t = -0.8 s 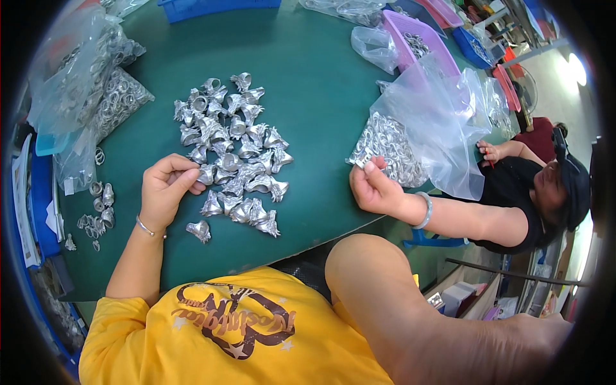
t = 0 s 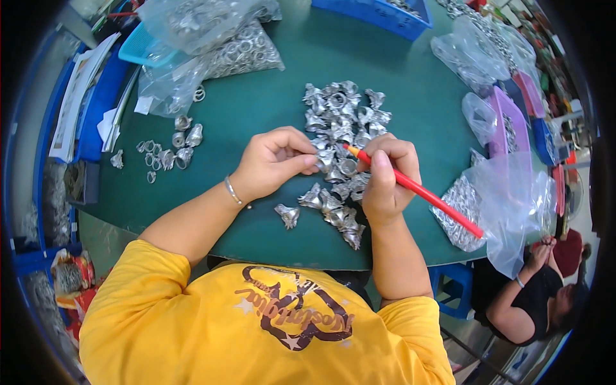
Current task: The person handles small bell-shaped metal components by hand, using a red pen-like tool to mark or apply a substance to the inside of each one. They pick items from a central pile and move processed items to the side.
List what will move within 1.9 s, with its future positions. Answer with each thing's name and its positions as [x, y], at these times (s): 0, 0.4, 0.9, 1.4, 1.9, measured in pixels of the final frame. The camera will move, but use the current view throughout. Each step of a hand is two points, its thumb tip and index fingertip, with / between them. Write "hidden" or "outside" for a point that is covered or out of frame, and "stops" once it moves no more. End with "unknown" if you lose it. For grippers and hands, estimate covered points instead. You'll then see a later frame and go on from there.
red pen-like tool: [416, 189] [411, 185] [408, 175] [422, 169] [430, 159]
silver bell-shaped metal component: [324, 160] [323, 156] [324, 159] [312, 120] hidden
left hand: [310, 159]/[312, 154] [308, 155]/[312, 150] [311, 156]/[313, 154] [293, 127]/[287, 127] [315, 129]/[308, 115]
right hand: [377, 151]/[374, 152] [365, 155]/[364, 160] [351, 154]/[353, 159] [383, 134]/[378, 139] [391, 124]/[385, 128]

